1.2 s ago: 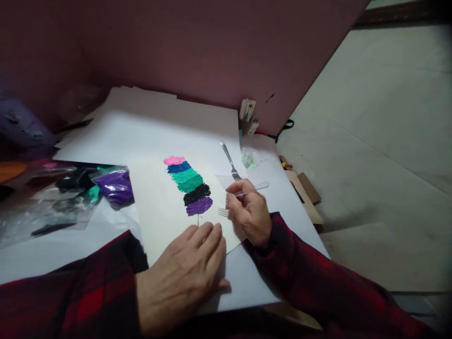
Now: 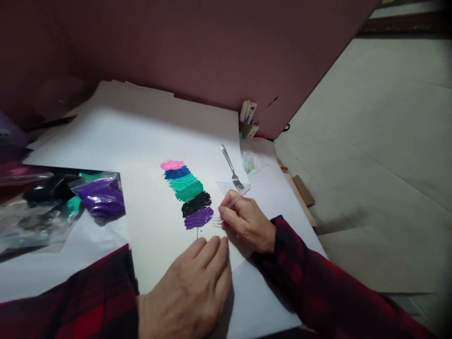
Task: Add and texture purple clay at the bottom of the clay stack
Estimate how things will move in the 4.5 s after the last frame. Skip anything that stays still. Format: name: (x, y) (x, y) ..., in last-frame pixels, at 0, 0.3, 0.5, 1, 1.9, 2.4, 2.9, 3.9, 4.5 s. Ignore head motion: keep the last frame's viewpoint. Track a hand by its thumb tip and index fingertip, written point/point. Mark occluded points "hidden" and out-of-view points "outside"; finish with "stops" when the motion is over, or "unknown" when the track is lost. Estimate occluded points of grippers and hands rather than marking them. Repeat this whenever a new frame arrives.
clear plastic fork: (232, 204) (234, 201) (235, 204) (229, 203) (224, 208) (219, 208) (216, 205) (219, 208) (216, 208)
left hand: (222, 275)/(232, 261) (222, 277)/(232, 263) (225, 277)/(232, 263) (224, 274)/(230, 263) (224, 277)/(229, 264) (224, 275)/(228, 267) (224, 277)/(228, 267) (223, 276)/(228, 269) (224, 277)/(230, 265)
right hand: (222, 208)/(223, 215) (225, 202)/(227, 210) (223, 203)/(226, 213) (219, 207)/(216, 216) (213, 211)/(212, 221) (207, 213)/(205, 222) (206, 211)/(205, 218) (208, 214)/(209, 227) (206, 213)/(207, 219)

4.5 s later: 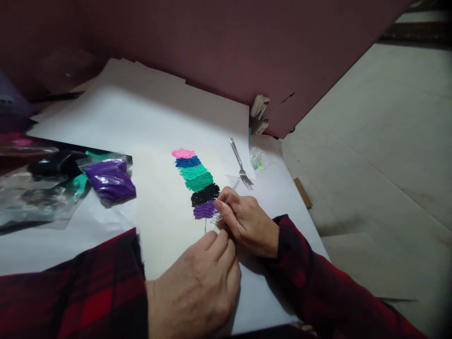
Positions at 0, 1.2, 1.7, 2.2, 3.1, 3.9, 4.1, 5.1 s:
clear plastic fork: (227, 199) (229, 199) (236, 197) (232, 197) (241, 194) stops
right hand: (217, 203)/(216, 210) (219, 205)/(217, 212) (226, 198)/(227, 215) (222, 201)/(221, 210) (234, 193)/(234, 208) (229, 195)/(228, 205) (229, 194)/(231, 207) (230, 195)/(232, 208)

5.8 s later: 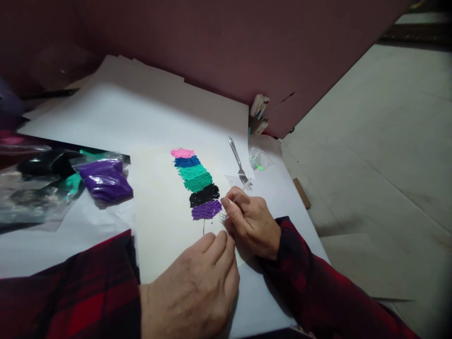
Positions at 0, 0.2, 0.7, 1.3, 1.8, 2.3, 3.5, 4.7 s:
clear plastic fork: (236, 197) (237, 198) (239, 194) (244, 192) (238, 192) (240, 191) (238, 192) (241, 196)
right hand: (225, 201)/(225, 210) (229, 198)/(230, 212) (229, 195)/(228, 208) (234, 189)/(233, 203) (228, 190)/(228, 204) (233, 186)/(234, 201) (230, 192)/(231, 208) (233, 192)/(234, 208)

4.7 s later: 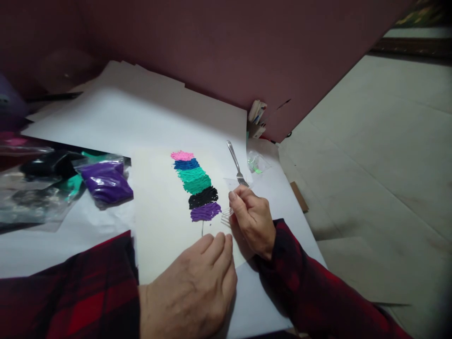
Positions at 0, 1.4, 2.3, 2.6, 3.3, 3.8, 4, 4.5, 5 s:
clear plastic fork: (239, 198) (241, 200) (228, 206) (231, 201) (231, 202) (234, 203) stops
right hand: (231, 194)/(232, 210) (230, 201)/(227, 213) (217, 211)/(216, 218) (219, 208)/(220, 217) (219, 208)/(219, 217) (223, 204)/(222, 217) (221, 205)/(221, 217) (221, 205)/(222, 216) (225, 202)/(225, 216)

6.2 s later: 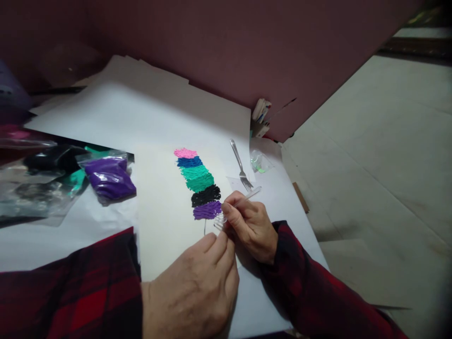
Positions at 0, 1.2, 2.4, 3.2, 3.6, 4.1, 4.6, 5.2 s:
clear plastic fork: (237, 203) (246, 200) (243, 204) stops
right hand: (224, 207)/(224, 217) (233, 202)/(229, 209) (229, 205)/(224, 210) (229, 204)/(224, 209) (230, 204)/(224, 208) (228, 205)/(223, 210) stops

